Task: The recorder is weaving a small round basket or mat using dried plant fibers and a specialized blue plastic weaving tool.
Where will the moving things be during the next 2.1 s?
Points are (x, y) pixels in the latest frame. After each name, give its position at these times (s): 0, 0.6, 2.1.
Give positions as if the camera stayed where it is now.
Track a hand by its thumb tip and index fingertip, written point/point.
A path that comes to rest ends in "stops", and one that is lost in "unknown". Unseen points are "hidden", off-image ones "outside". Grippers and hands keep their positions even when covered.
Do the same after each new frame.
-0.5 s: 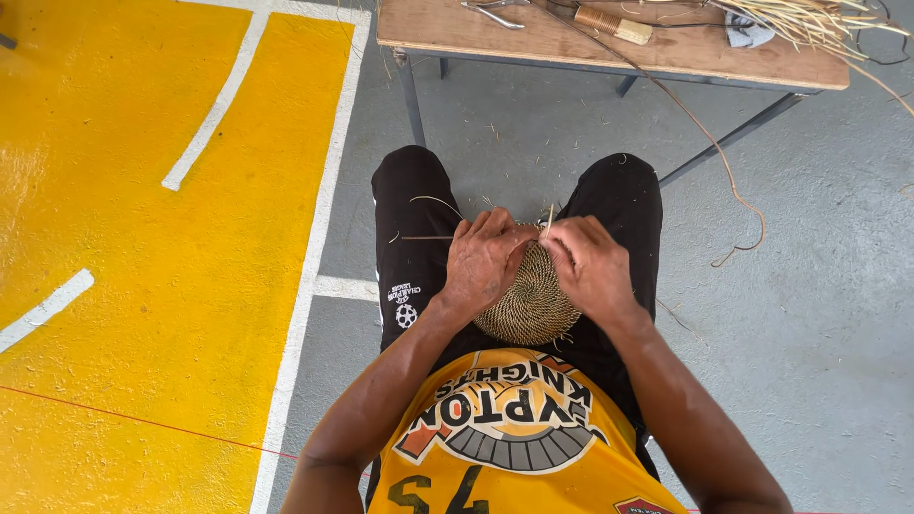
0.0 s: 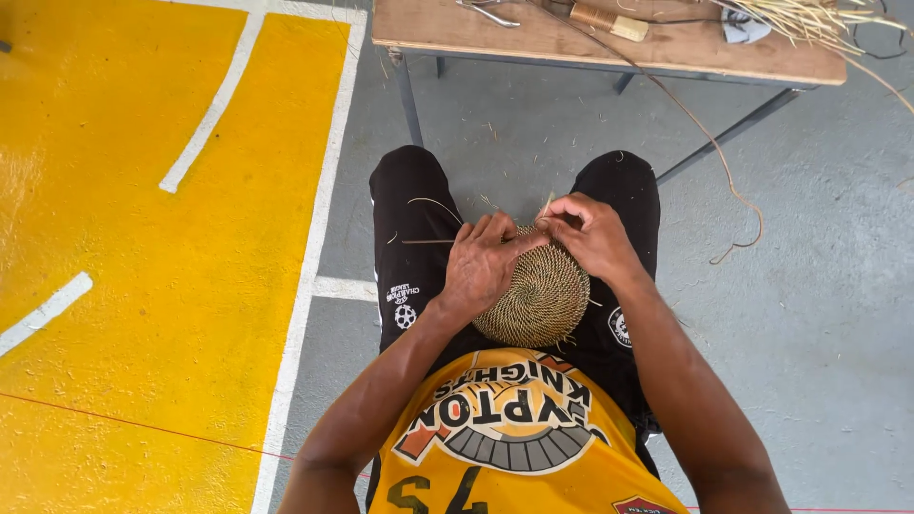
thin dried weaving fiber strand: (546, 217) (546, 253) (519, 283)
left hand: (518, 248)/(545, 238) (521, 248)/(539, 234) (541, 252)/(509, 226)
right hand: (543, 221)/(544, 217) (528, 286)/(519, 286) (557, 262)/(567, 261)

